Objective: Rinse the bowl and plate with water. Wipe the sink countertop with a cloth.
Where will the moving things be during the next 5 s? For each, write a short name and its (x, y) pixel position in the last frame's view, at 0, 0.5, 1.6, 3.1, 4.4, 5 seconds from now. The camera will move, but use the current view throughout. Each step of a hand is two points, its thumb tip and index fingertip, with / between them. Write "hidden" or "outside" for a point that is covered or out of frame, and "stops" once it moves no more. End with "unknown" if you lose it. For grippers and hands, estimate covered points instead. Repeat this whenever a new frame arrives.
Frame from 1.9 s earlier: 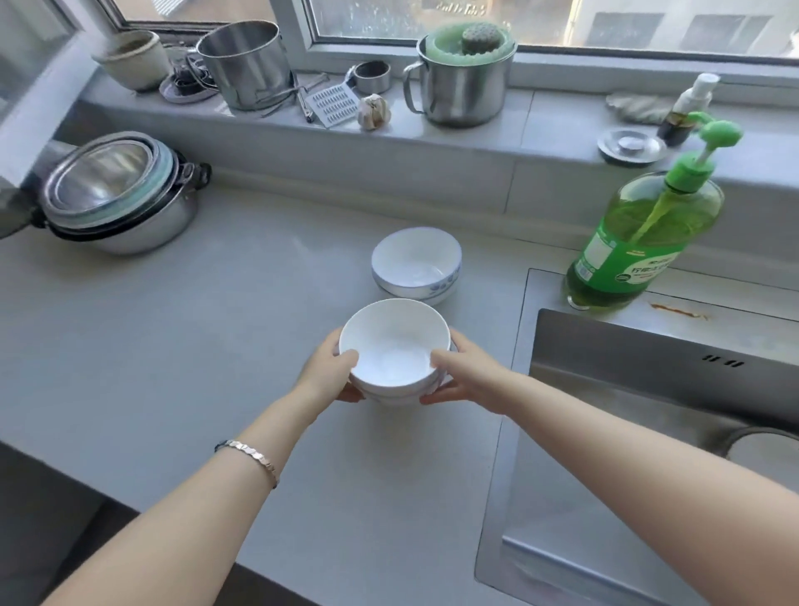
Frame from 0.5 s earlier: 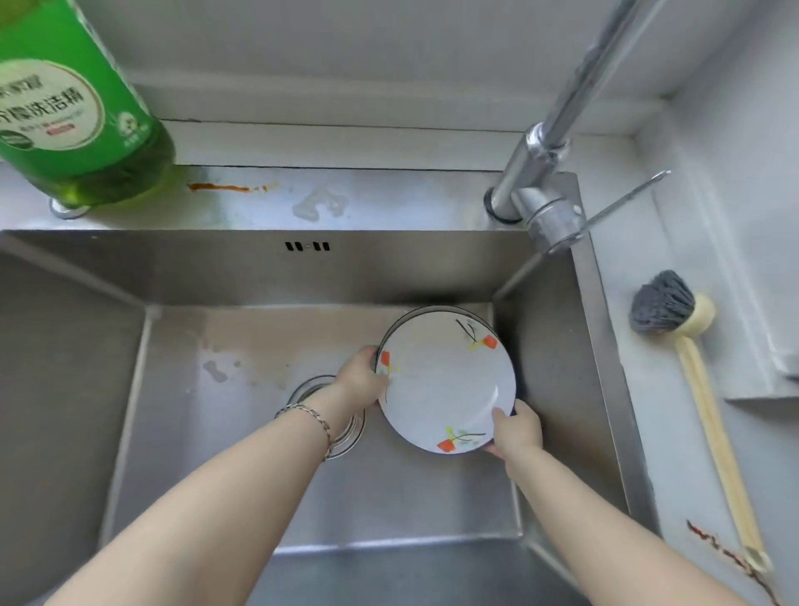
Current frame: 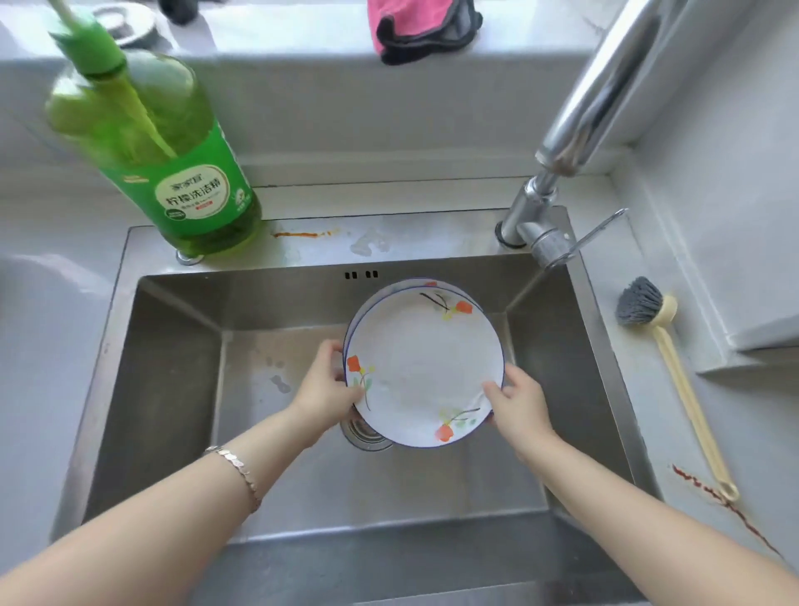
stack of floral plates: (423, 364) (213, 312) (175, 329) outside outside hidden
green dish soap pump bottle: (162, 156) (162, 156) (162, 156) (162, 156) (162, 156) (192, 160)
wooden-handled dish brush: (674, 369) (674, 369) (674, 369) hidden (452, 310) (321, 191)
left hand: (359, 385)/(355, 353) (144, 342)/(115, 278) (75, 368)/(15, 279) outside (248, 300)/(196, 226) (172, 150)/(116, 75)
right hand: (487, 386)/(471, 368) (362, 332)/(371, 287) (339, 356)/(371, 297) (82, 570)/(95, 569) (489, 339)/(481, 360) (338, 211)/(338, 240)

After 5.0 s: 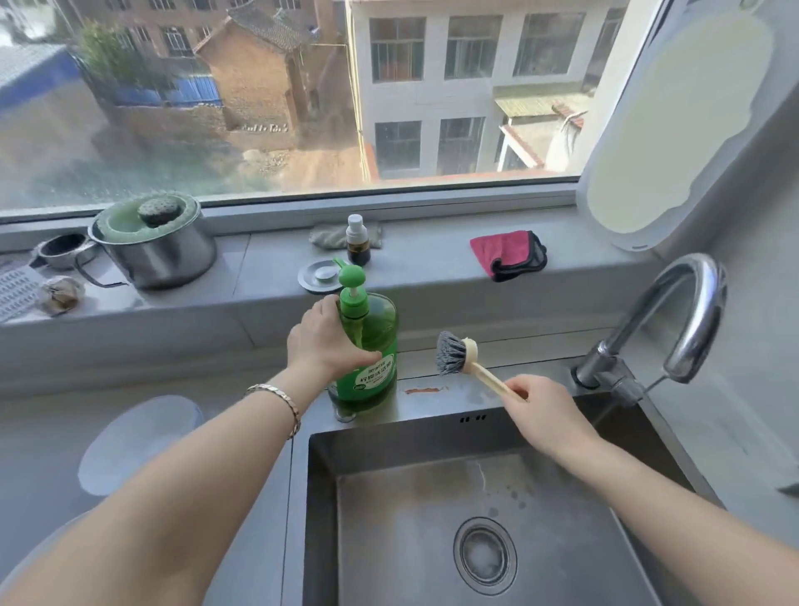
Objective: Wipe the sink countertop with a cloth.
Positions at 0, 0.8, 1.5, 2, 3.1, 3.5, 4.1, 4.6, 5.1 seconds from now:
green dish soap pump bottle: (363, 346) (421, 215) (425, 200) (421, 229) stops
wooden-handled dish brush: (481, 371) (526, 228) (502, 217) (504, 227) stops
pink and black cloth: (508, 254) (508, 254) (508, 254) (481, 285) (409, 377) (544, 364) (476, 382) (559, 381) (715, 392)
left hand: (381, 351)/(342, 307) (449, 197)/(411, 139) (429, 193)/(387, 129) (360, 386)/(362, 375) (352, 438)/(349, 429) (421, 435)/(424, 412) (437, 457)/(438, 424) (444, 446)/(436, 416) (567, 421)/(561, 378)
right hand: (509, 389)/(504, 406) (544, 231)/(534, 238) (491, 216)/(497, 212) (479, 293)/(488, 287) (390, 389)/(392, 369) (537, 373)/(525, 358) (471, 400)/(451, 392) (556, 389)/(548, 376) (719, 397)/(708, 382)

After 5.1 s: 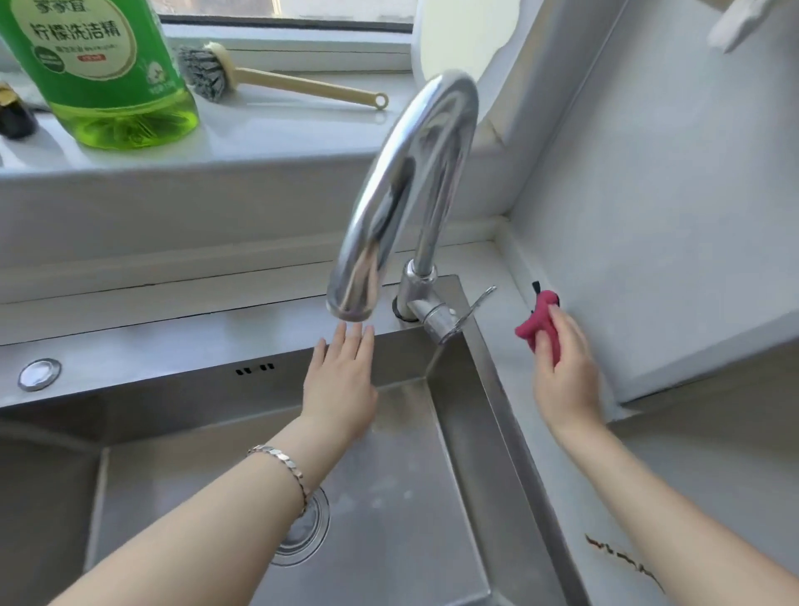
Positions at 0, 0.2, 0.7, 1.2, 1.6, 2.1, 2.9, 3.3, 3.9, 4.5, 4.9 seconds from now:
pink and black cloth: (541, 321) (469, 296) (460, 287) (476, 281) (556, 457) (543, 477) (686, 476) (606, 584) (741, 541) outside outside
left hand: (366, 367)/(366, 311) (377, 362)/(373, 308) (386, 369)/(373, 309) (391, 372)/(376, 311) (415, 452)/(402, 434) (399, 544)/(393, 506) outside outside outside outside outside
right hand: (541, 327)/(538, 308) (470, 295)/(460, 279) (449, 310)/(432, 295) (459, 294)/(454, 273) (538, 484)/(528, 457) (529, 522)/(505, 477) (665, 495)/(657, 454) outside/(573, 575) (723, 559)/(710, 514) outside outside

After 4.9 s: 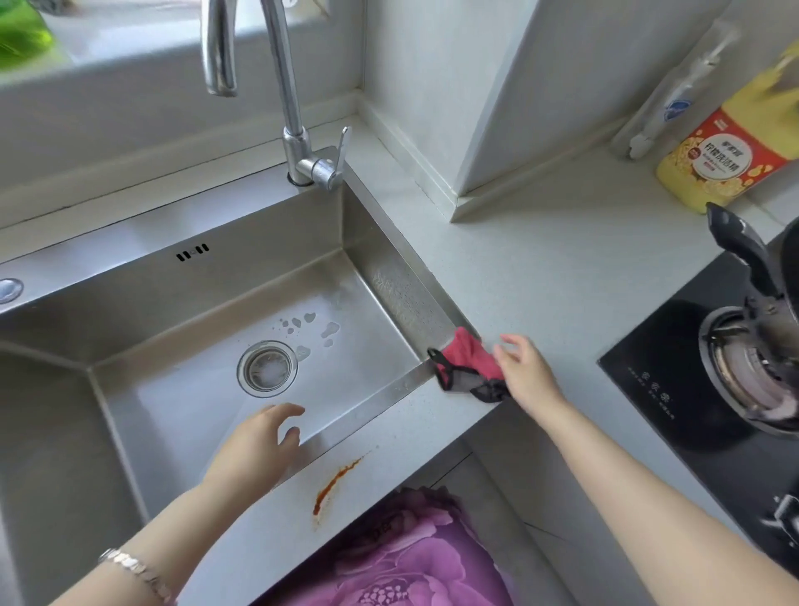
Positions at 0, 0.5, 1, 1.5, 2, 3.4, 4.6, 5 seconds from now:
pink and black cloth: (469, 366) (482, 352) (456, 354) (349, 460) (305, 448) outside outside outside
left hand: (292, 420)/(303, 401) (278, 451)/(283, 440) (222, 479)/(227, 461) (111, 570)/(118, 577) (101, 571)/(110, 584) outside outside outside
right hand: (496, 346)/(495, 336) (467, 361)/(466, 334) (442, 363)/(449, 347) (309, 496)/(324, 446) (287, 473)/(291, 449) outside outside outside

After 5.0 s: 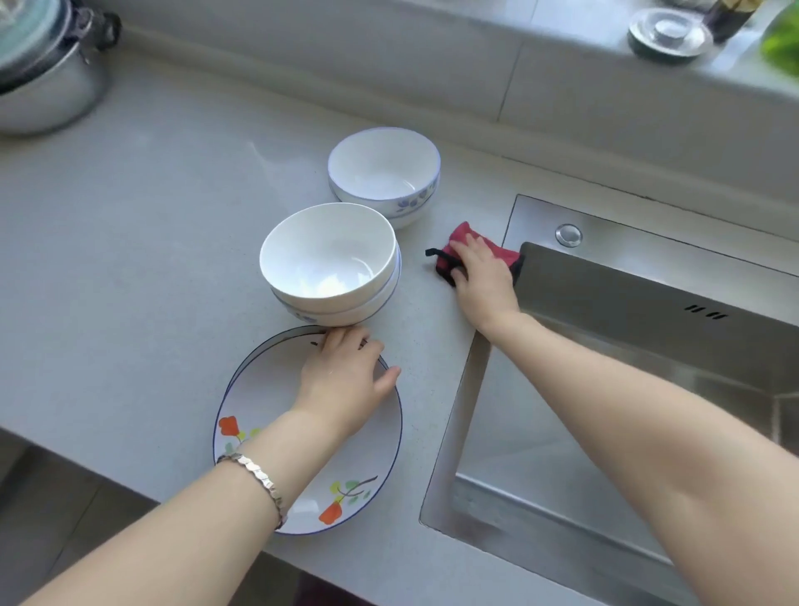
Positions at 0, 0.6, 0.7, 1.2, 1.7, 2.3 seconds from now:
pink and black cloth: (472, 255) (488, 211) (478, 248) (434, 522) (483, 591) outside
left hand: (405, 359)/(381, 351) (394, 360)/(378, 349) (391, 374)/(373, 378) (329, 431)/(337, 399) (362, 452)/(385, 414) (636, 407)/(625, 391)
right hand: (454, 271)/(448, 245) (472, 218)/(464, 195) (469, 258)/(454, 237) (434, 571)/(395, 540) outside outside

